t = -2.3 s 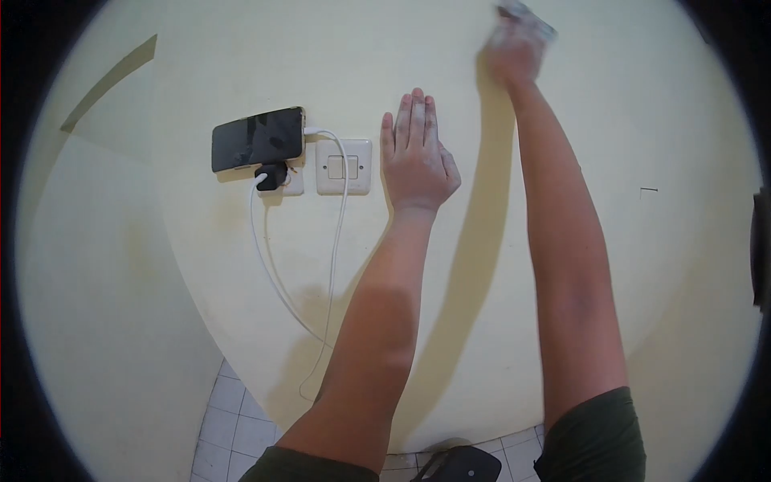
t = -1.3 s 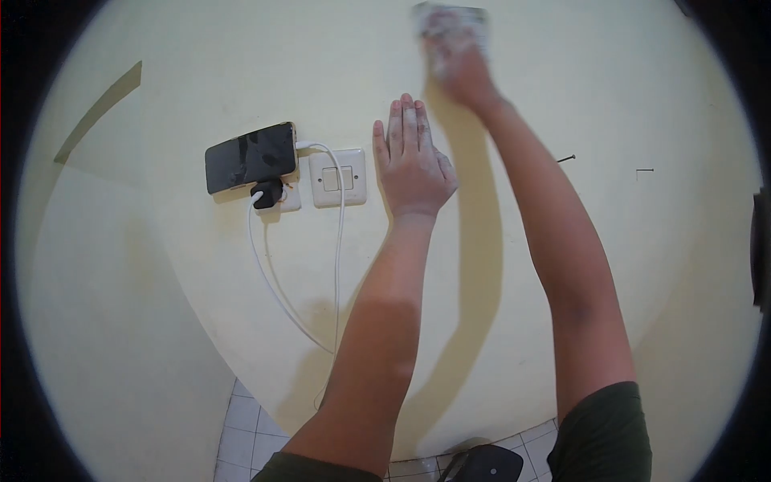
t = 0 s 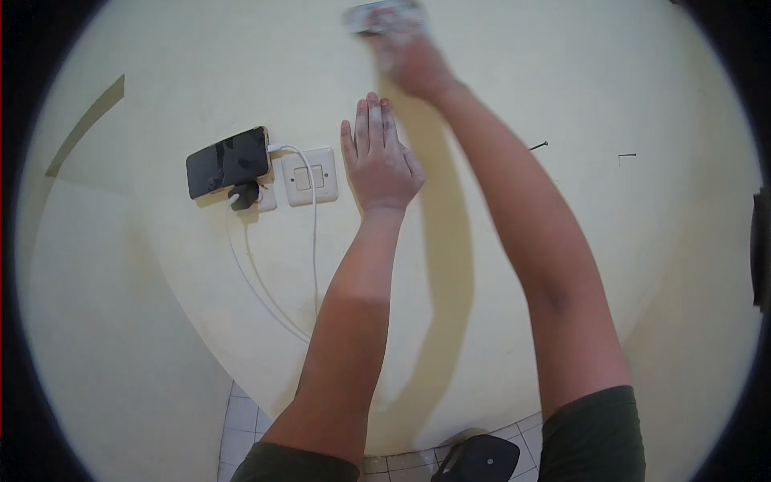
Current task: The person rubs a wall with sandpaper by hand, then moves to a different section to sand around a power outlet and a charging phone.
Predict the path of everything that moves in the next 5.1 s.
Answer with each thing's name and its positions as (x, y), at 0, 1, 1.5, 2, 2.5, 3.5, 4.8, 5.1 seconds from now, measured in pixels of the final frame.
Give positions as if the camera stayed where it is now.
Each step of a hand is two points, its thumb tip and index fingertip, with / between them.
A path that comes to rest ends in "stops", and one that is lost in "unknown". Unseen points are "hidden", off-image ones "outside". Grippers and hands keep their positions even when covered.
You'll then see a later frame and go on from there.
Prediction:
piece of sandpaper: (383, 18) (474, 13) (400, 28) (517, 43) (514, 43) (424, 33) (492, 33) (420, 68)
left hand: (399, 145)/(382, 105) (396, 147)/(380, 103) (405, 141)/(384, 105) (397, 146)/(379, 104) (397, 146)/(380, 103) (397, 147)/(384, 110) (399, 148)/(383, 102) (421, 151)/(419, 102)
right hand: (378, 45)/(363, 25) (465, 28)/(457, 13) (372, 45)/(374, 25) (483, 49)/(488, 32) (469, 38)/(486, 28) (410, 64)/(404, 31) (455, 43)/(473, 18) (423, 118)/(402, 79)

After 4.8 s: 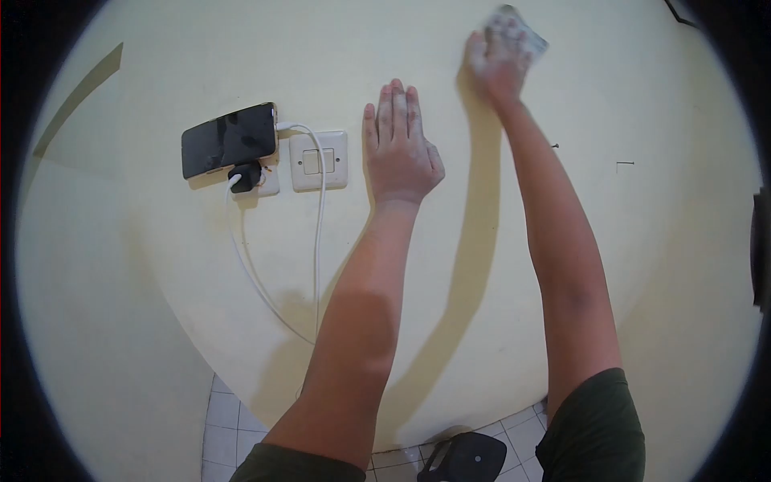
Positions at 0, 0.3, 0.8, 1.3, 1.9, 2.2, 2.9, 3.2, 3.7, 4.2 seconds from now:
piece of sandpaper: (516, 34) (449, 58) (458, 69) (445, 86) (449, 52) (448, 34) (533, 104) (525, 95) (431, 18) (533, 82)
left hand: (419, 138)/(407, 88) (441, 143)/(446, 92) (439, 145)/(452, 98) (444, 143)/(448, 106) (470, 81)/(464, 48) (473, 62)/(466, 38) (519, 137)/(541, 126) (521, 124)/(530, 103) (467, 48)/(463, 37) (515, 92)/(529, 84)
right hand: (478, 38)/(499, 17) (446, 109)/(429, 66) (498, 104)/(475, 84) (545, 98)/(526, 76) (558, 101)/(566, 80) (562, 102)/(567, 81) stops

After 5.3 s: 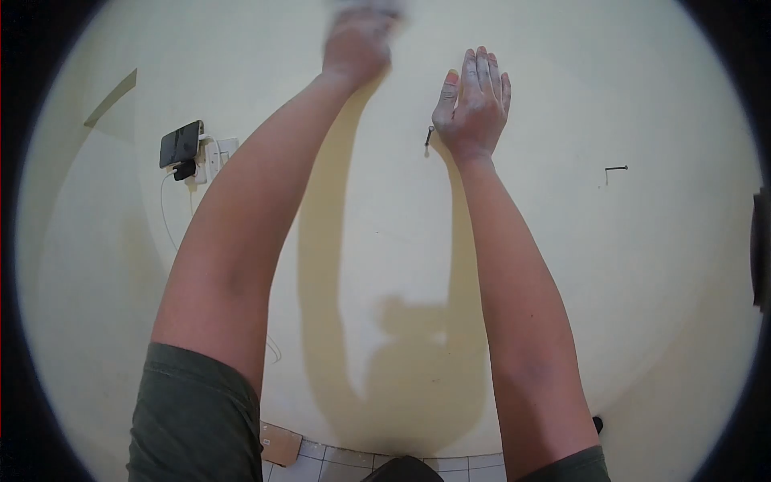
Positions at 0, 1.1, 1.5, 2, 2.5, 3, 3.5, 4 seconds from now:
piece of sandpaper: (369, 12) (306, 21) outside outside outside (374, 9) (188, 40) (176, 50)
left hand: (379, 28)/(391, 20) (345, 28)/(337, 10) (326, 2)/outside (315, 5)/outside (323, 6)/outside (380, 37)/(395, 15) (199, 48)/(199, 35) (181, 63)/(188, 50)

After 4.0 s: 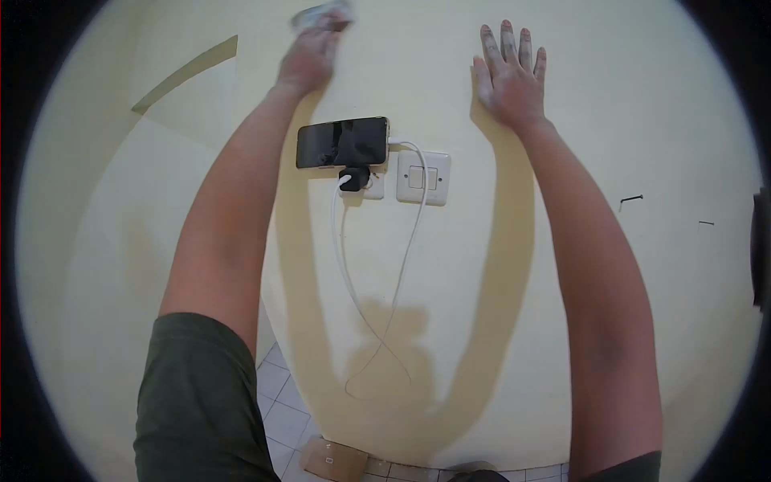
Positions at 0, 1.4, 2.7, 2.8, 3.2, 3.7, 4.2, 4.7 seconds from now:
piece of sandpaper: (322, 17) (289, 32) (245, 74) (271, 60) (292, 51) (267, 45) (244, 59) (323, 12)
left hand: (332, 36)/(336, 23) (299, 55)/(304, 44) (271, 75)/(267, 71) (293, 67)/(290, 62) (305, 71)/(309, 61) (297, 44)/(288, 33) (267, 54)/(261, 47) (330, 37)/(341, 23)

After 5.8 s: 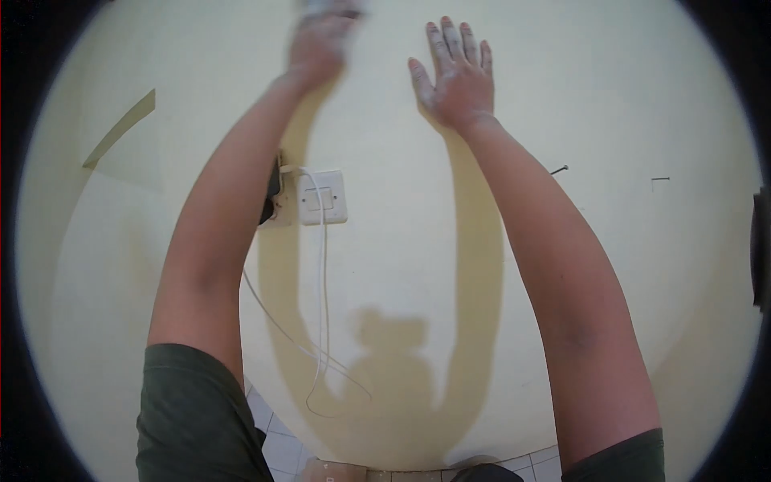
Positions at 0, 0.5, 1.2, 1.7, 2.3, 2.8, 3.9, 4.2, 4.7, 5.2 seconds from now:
piece of sandpaper: (331, 10) (294, 20) (243, 61) (221, 74) (182, 93) (161, 128) (350, 20) outside outside (491, 37)
left hand: (341, 26)/(352, 14) (312, 36)/(317, 23) (264, 71)/(258, 57) (232, 85)/(232, 79) (195, 102)/(193, 92) (175, 126)/(172, 122) (354, 53)/(367, 36) outside outside (493, 75)/(495, 56)
right hand: (416, 62)/(434, 23) (418, 63)/(436, 27) (374, 65)/(395, 32) (310, 79)/(337, 42) (313, 80)/(338, 47) (311, 81)/(339, 47) (512, 46)/(508, 17) (525, 67)/(521, 33) (535, 68)/(535, 38) (512, 70)/(497, 41)

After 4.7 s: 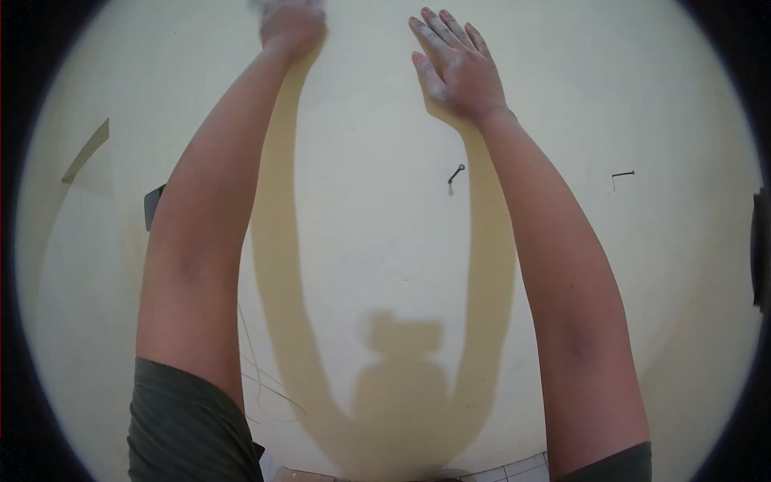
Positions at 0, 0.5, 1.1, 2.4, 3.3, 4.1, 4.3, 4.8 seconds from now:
piece of sandpaper: (284, 5) (361, 29) (346, 40) (268, 4) (225, 84) (234, 78) outside outside
left hand: outside (371, 72)/(378, 50) (312, 96)/(324, 62) (295, 167)/(290, 117) stops
right hand: (419, 53)/(424, 19) (387, 62)/(358, 32) (318, 52)/(346, 20) (243, 10)/(247, 7) (235, 109)/(221, 99) (247, 101)/(233, 93) (292, 7)/outside (305, 10)/outside

